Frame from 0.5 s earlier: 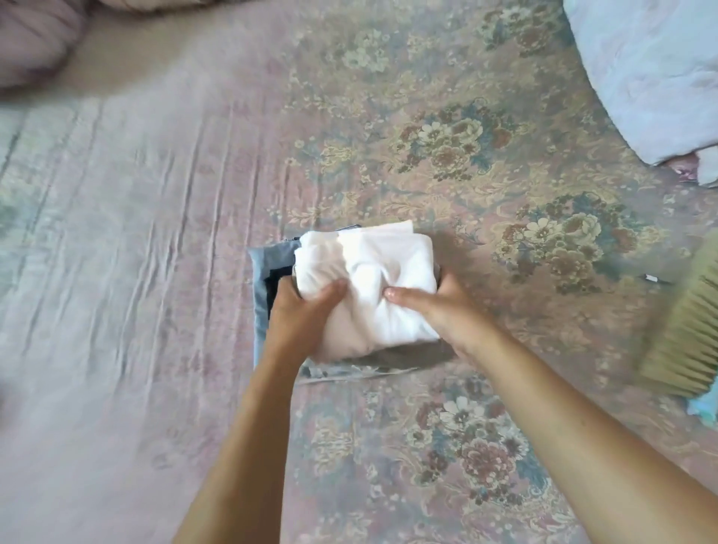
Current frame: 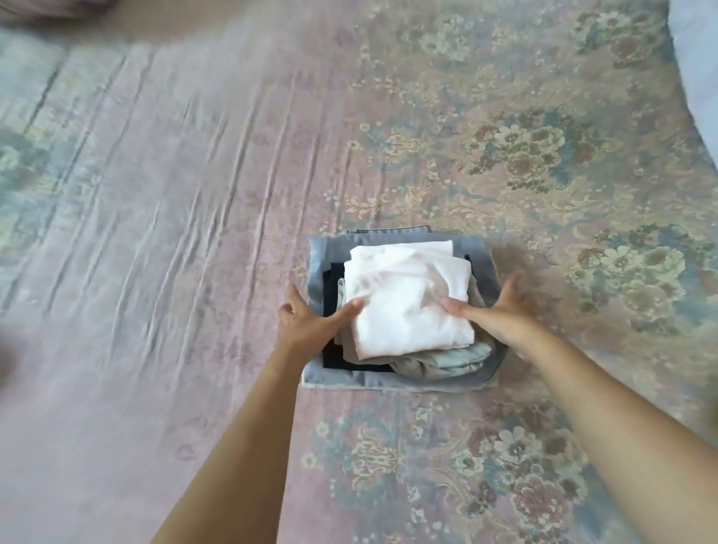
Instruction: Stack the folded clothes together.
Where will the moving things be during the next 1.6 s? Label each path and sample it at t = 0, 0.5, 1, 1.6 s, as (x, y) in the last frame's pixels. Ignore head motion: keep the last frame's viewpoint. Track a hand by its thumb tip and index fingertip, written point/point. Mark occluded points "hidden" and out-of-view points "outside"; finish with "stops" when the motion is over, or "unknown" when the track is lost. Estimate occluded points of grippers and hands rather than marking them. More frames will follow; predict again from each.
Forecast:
folded white garment: (406, 298) (409, 295) (261, 371) outside
stack of folded blue, black and grey clothes: (402, 312) (404, 309) (285, 373) outside
left hand: (364, 301)/(298, 284) (368, 295)/(350, 304) (201, 395)/(178, 387) outside
right hand: (436, 300)/(500, 278) (438, 308)/(436, 310) (255, 383)/(295, 350) outside

